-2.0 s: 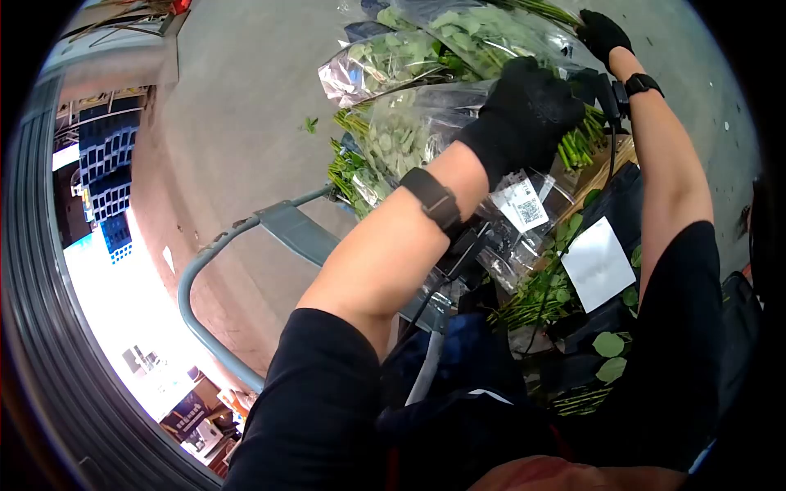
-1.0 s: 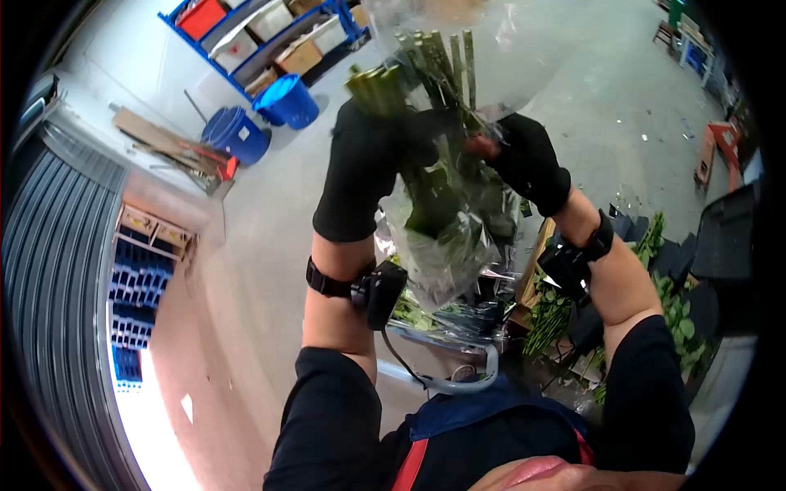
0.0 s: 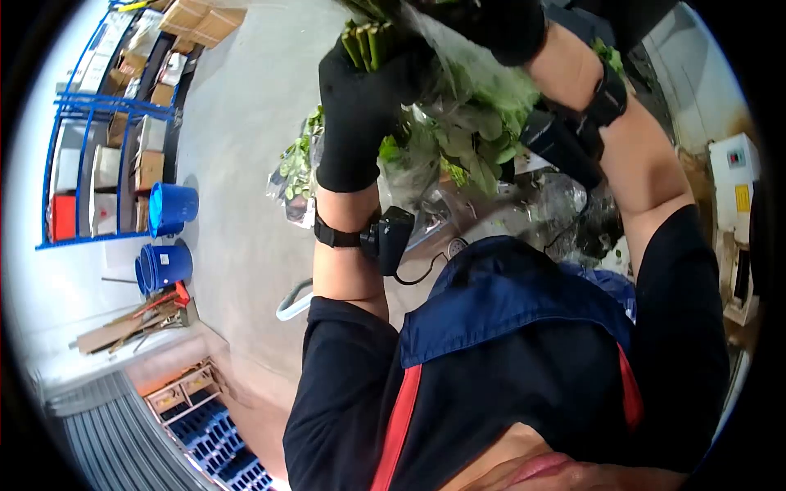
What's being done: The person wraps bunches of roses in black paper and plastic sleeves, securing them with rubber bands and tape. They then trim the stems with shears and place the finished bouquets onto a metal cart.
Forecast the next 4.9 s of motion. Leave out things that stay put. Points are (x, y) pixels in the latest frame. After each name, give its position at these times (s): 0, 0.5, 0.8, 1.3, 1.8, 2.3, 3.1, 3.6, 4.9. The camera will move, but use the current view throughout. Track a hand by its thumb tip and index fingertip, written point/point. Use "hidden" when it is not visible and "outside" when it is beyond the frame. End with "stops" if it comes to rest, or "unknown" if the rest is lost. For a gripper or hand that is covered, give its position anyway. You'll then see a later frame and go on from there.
rose bunch in black paper: (405, 135) (595, 113) (632, 140) (664, 134) (697, 188) (687, 226) (679, 211) (669, 207) (674, 173)
rose bunch in black paper: (485, 110) (582, 121) (624, 128) (632, 99) (661, 134) (665, 175) (645, 121) (626, 129) (625, 69)
clear plastic sleeve: (409, 172) (584, 155) (626, 183) (657, 178) (651, 206) (685, 279) (689, 258) (648, 241) (631, 204)
left hand: (412, 56)/(412, 42) (625, 26)/(617, 22) (656, 39)/(654, 39) (677, 12)/(679, 21) unknown

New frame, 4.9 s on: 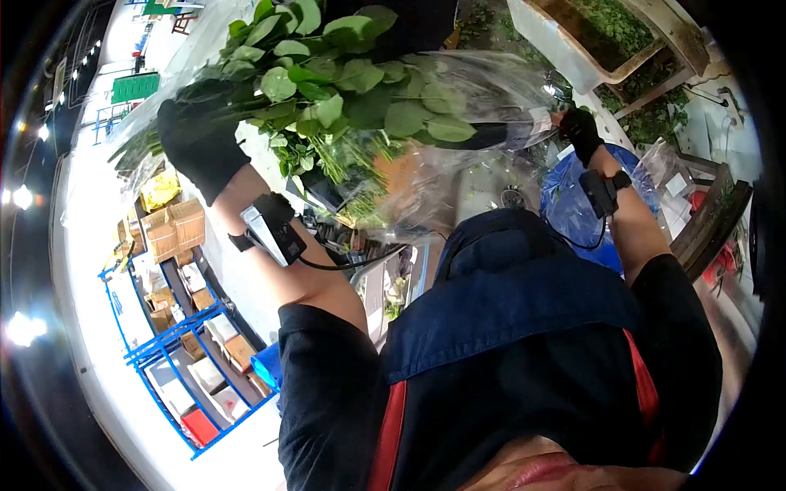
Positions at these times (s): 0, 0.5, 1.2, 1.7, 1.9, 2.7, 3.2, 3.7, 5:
rose bunch in black paper: (381, 110) (383, 117) (302, 144) (264, 144) (255, 146) (194, 146) (267, 108) (284, 129) hidden
rose bunch in black paper: (338, 31) (352, 22) (298, 61) (314, 99) (323, 100) (318, 123) (318, 123) (318, 123) hidden
metal platform cart: hidden hidden hidden hidden hidden (378, 282) (378, 282) (378, 282) (408, 381)
clear plastic sleeve: (491, 101) (507, 118) hidden hidden hidden hidden hidden hidden hidden
clear plastic sleeve: (141, 147) (112, 131) (98, 192) (138, 151) (137, 151) (125, 160) (139, 241) (441, 137) (588, 249)
left hand: (169, 111)/(186, 87) (149, 115)/(167, 103) (130, 179)/(138, 164) (168, 142)/(179, 135) (155, 156)/(168, 151) (125, 174)/(136, 164) (180, 241)/(183, 228) (379, 227)/(384, 207) (414, 423)/(407, 429)
right hand: (545, 122)/(548, 121) (532, 75)/(533, 71) (498, 76)/(497, 27) (309, 89)/(307, 73) (321, 60)/(323, 50) (232, 117)/(229, 116) (276, 98)/(281, 78) (431, 145)/(424, 142) (609, 234)/(607, 211)

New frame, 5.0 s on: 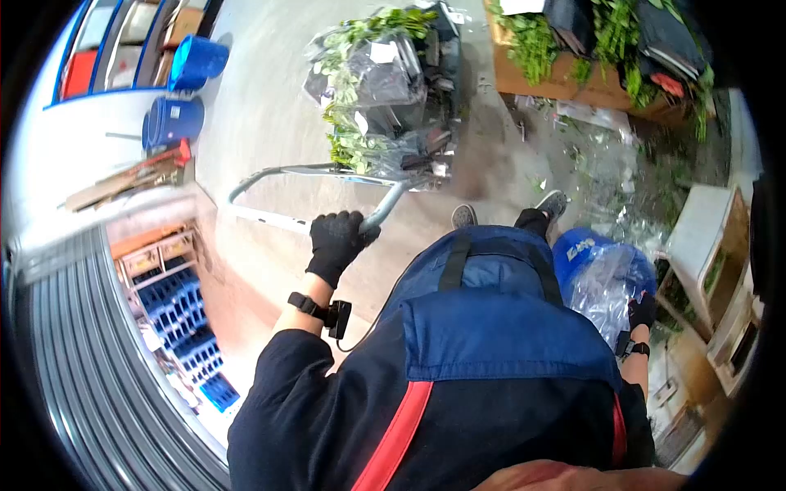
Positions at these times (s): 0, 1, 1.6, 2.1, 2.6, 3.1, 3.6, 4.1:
rose bunch in black paper: (375, 117) (375, 117) (333, 160) (323, 161) (347, 175) (392, 130) (354, 146) (366, 143)
rose bunch in black paper: hidden (376, 102) (376, 102) (376, 102) (376, 102) (376, 102) (376, 102) (394, 107)
metal platform cart: (356, 178) (322, 227) stops
clear plastic sleeve: hidden (361, 176) (383, 170) (390, 171) (425, 141) (518, 141) hidden hidden
left hand: (376, 231)/(356, 228) (333, 230)/(334, 228) (303, 152)/(311, 156) (299, 159)/(313, 162) (312, 165)/(320, 164) (352, 122)/(354, 119) (343, 129)/(340, 124) (355, 126)/(351, 121)
right hand: (632, 301)/(644, 291) (369, 154)/(372, 134) (369, 139)/(360, 126) (388, 170)/(385, 168) (391, 136)/(384, 112) (522, 138)/(537, 136) (589, 196)/(594, 193) (406, 127)/(395, 118)

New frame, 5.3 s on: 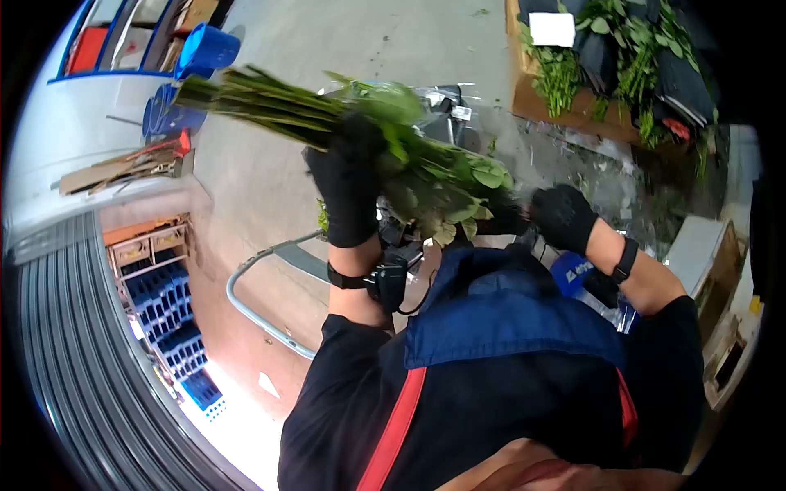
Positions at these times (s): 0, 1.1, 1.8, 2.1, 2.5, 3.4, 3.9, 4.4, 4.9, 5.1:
rose bunch in black paper: (424, 196) (647, 328) (637, 353) (669, 333) (673, 317) hidden hidden hidden hidden hidden
rose bunch in black paper: (448, 166) (575, 261) (564, 255) (578, 252) (584, 269) (613, 232) (612, 231) (617, 228) (629, 181) (622, 97)
green-handled shears: hidden hidden (564, 405) (564, 405) (564, 405) (550, 400) (687, 364) (707, 334) (713, 320) (685, 331)
left hand: (344, 124)/(352, 117) (669, 337)/(675, 323) (649, 348)/(659, 342) (661, 340)/(665, 338) (656, 331)/(671, 321) (655, 320)/(658, 305) (662, 309)/(664, 294) (674, 285)/(674, 272) (681, 248)/(684, 243) (666, 198)/(664, 194)
right hand: (545, 228)/(540, 222) (578, 276)/(580, 269) (585, 332)/(604, 314) (614, 327)/(611, 316) (632, 333)/(629, 324) (546, 388)/(547, 387) (673, 353)/(667, 336) (691, 322)/(687, 311) (702, 318)/(700, 308) (676, 331)/(674, 327)

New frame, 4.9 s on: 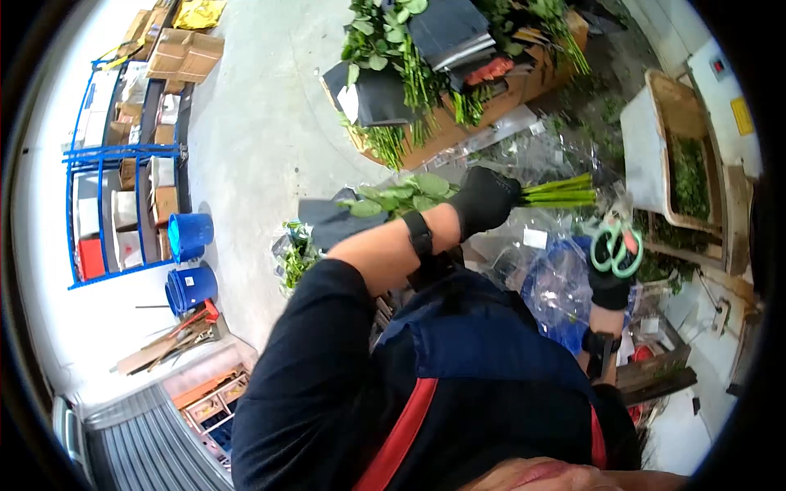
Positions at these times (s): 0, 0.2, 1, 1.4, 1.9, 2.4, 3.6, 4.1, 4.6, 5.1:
rose bunch in black paper: (411, 200) (368, 136) (410, 61) (432, 116) hidden hidden hidden hidden hidden hidden
green-handled shears: (617, 239) (606, 271) (577, 290) (576, 291) (576, 293) (471, 272) (356, 133) stops
left hand: (505, 206)/(507, 197) (455, 179)/(453, 176) (402, 110)/(422, 99) (417, 196)/(428, 179) (333, 306)/(325, 296) (270, 300)/(267, 297) (287, 288)/(286, 279) (282, 292)/(276, 282) (275, 294)/(263, 288) (288, 288)/(284, 280)
right hand: (628, 235)/(617, 226) (615, 268)/(609, 265) (571, 293)/(573, 299) (552, 289)/(556, 290) (574, 296)/(578, 285) (475, 276)/(474, 259) (317, 201)/(320, 196) (276, 281)/(279, 281) (269, 291)/(275, 288) (280, 296)/(278, 292)

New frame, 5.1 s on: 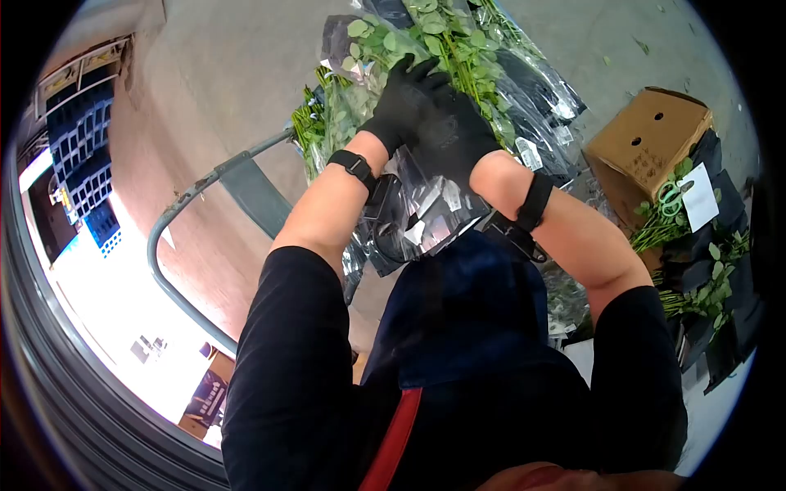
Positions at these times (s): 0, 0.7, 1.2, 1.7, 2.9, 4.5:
leafy rose bunch: (381, 49) (395, 67) (399, 36) outside (655, 330) (702, 418)
left hand: (435, 114)/(448, 95) (467, 121)/(485, 118) (420, 82)/(446, 75) unknown
right hand: (426, 133)/(426, 114) (548, 311)/(551, 303) (542, 303)/(546, 292) (597, 286)/(602, 279) (612, 449)/(614, 452) (484, 405)/(483, 404)

